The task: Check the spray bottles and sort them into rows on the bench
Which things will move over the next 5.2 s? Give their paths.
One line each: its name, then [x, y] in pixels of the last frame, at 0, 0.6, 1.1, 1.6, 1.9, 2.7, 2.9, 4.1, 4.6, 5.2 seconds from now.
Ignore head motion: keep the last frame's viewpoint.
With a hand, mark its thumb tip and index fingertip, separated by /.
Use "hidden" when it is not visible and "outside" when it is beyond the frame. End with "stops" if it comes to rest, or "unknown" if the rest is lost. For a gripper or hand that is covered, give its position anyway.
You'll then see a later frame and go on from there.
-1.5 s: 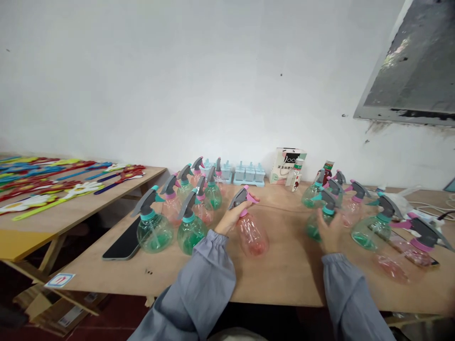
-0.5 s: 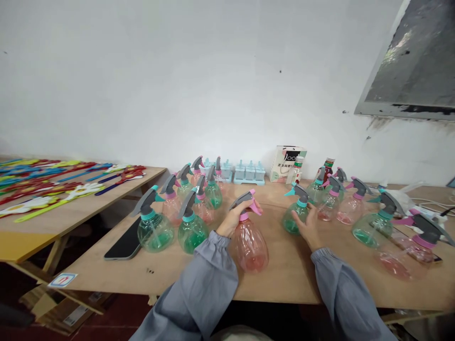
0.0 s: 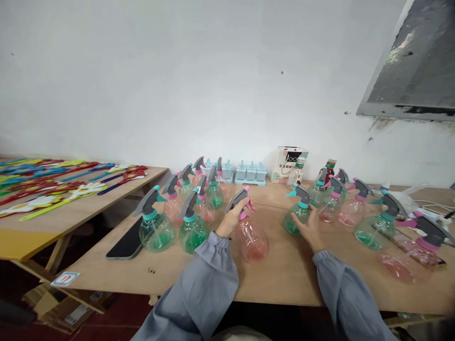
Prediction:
pink spray bottle: [252, 235] [250, 215] [249, 184] [245, 177] stops
green spray bottle with teal collar: [297, 218] [297, 218] [296, 216] [288, 215] [274, 216] [258, 224] [259, 225] [253, 233] [245, 226] [247, 196]
pink spray bottle: [330, 207] [330, 207] [330, 207] [330, 207] [330, 207] [320, 208] [299, 215] [294, 215] stops
left hand: [253, 196]/[253, 205] [260, 217]/[249, 198] [253, 192]/[243, 180] [254, 183]/[241, 173] [287, 213]/[270, 186] [263, 200]/[264, 195] [263, 200]/[264, 195] [258, 198]/[258, 206] [258, 198]/[251, 197] [251, 192]/[246, 186]
right hand: [292, 213]/[305, 203] [292, 214]/[304, 204] [290, 215]/[304, 204] [283, 218]/[296, 205] [269, 226]/[279, 209] [310, 204]/[328, 201] [292, 211]/[304, 204] [289, 212]/[300, 204] stops

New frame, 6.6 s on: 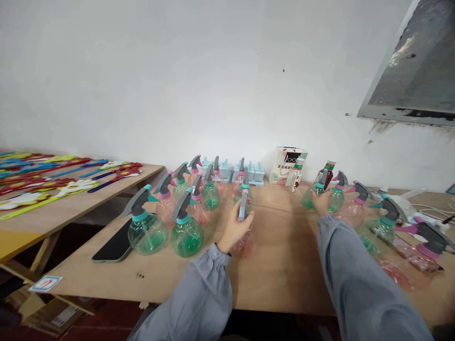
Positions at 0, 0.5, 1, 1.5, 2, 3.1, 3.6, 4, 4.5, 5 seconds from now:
pink spray bottle: [243, 237] [244, 242] [245, 239] [247, 240] [239, 239] [246, 217] stops
green spray bottle with teal collar: [313, 196] [292, 224] [290, 224] [291, 224] [291, 223] [280, 260] [255, 268] [244, 264] [237, 262] [240, 265]
pink spray bottle: [411, 266] [411, 266] [411, 266] [411, 266] [411, 266] [411, 266] [411, 266] [339, 240] [292, 223] [291, 221]
left hand: [254, 213]/[252, 202] [249, 203]/[247, 210] [247, 204]/[243, 209] [250, 210]/[247, 219] [245, 208]/[245, 208] [294, 249]/[280, 218] [269, 239]/[263, 220] [253, 230]/[251, 219] [252, 225]/[250, 226] [248, 223]/[248, 228]
right hand: [311, 187]/[325, 188] [291, 220]/[300, 214] [288, 219]/[297, 212] [288, 220]/[297, 212] [288, 220]/[297, 212] [269, 267]/[275, 241] unknown

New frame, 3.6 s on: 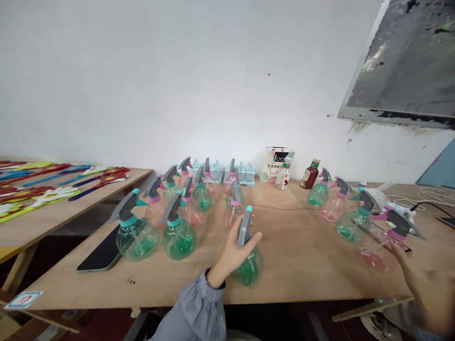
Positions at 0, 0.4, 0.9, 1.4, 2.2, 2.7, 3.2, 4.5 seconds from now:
green spray bottle with teal collar: [247, 261] [236, 259] [228, 257] [232, 260] [228, 252] [228, 240] [225, 238] [225, 238]
pink spray bottle: [382, 247] [325, 231] [282, 218] [281, 217] [281, 218] [283, 224] [281, 247] [258, 264]
left hand: [259, 234]/[253, 217] [244, 226]/[242, 216] [242, 221]/[240, 222] [239, 220]/[238, 224] [239, 219]/[237, 221] [240, 218]/[221, 203] [295, 240]/[276, 204] [271, 230]/[269, 230]

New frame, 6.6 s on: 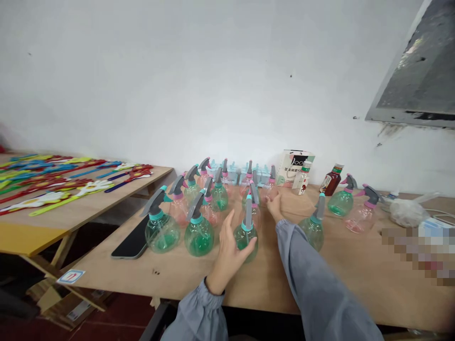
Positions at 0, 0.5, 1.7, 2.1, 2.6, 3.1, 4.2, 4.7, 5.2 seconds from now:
green spray bottle with teal collar: [311, 230] [311, 230] [292, 235] [290, 237] [288, 238] [289, 238] [275, 205] stops
pink spray bottle: [361, 217] [361, 217] [361, 217] [361, 217] [361, 217] [361, 217] [361, 217] [361, 217] [336, 226]
left hand: [251, 236]/[234, 211] [251, 238]/[241, 217] [251, 242]/[243, 222] stops
right hand: [267, 195]/[277, 189] [276, 228]/[279, 217] [289, 210]/[284, 201] [289, 206]/[286, 208] [294, 201]/[292, 209] [292, 201]/[289, 205] [271, 184]/[277, 181] [300, 197]/[308, 189] unknown

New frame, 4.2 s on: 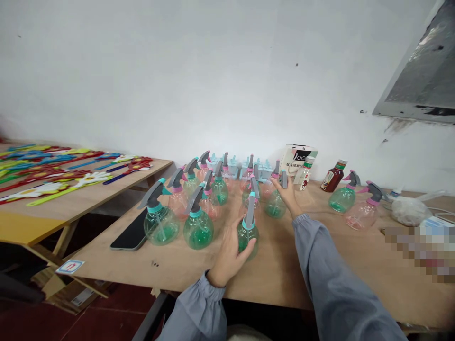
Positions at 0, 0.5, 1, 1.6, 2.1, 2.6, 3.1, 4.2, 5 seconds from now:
pink spray bottle: [363, 213] [363, 213] [337, 223] [304, 236] [285, 234] [285, 236] [284, 233] [287, 231] [287, 229]
green spray bottle with pink collar: [343, 198] [343, 198] [343, 198] [343, 198] [343, 198] [343, 198] [343, 198] [343, 198] [336, 222]
right hand: [272, 179]/[278, 176] [301, 193]/[310, 185] unknown

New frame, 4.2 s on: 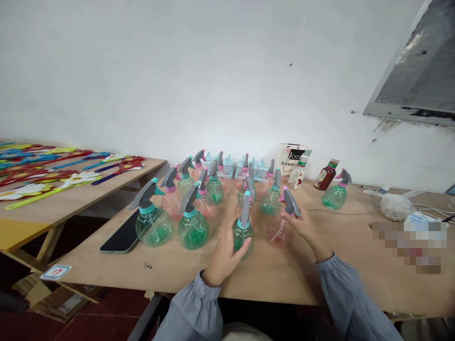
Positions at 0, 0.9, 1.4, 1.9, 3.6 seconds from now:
green spray bottle with pink collar: [335, 195] [329, 218] [326, 231] [306, 266] [312, 274]

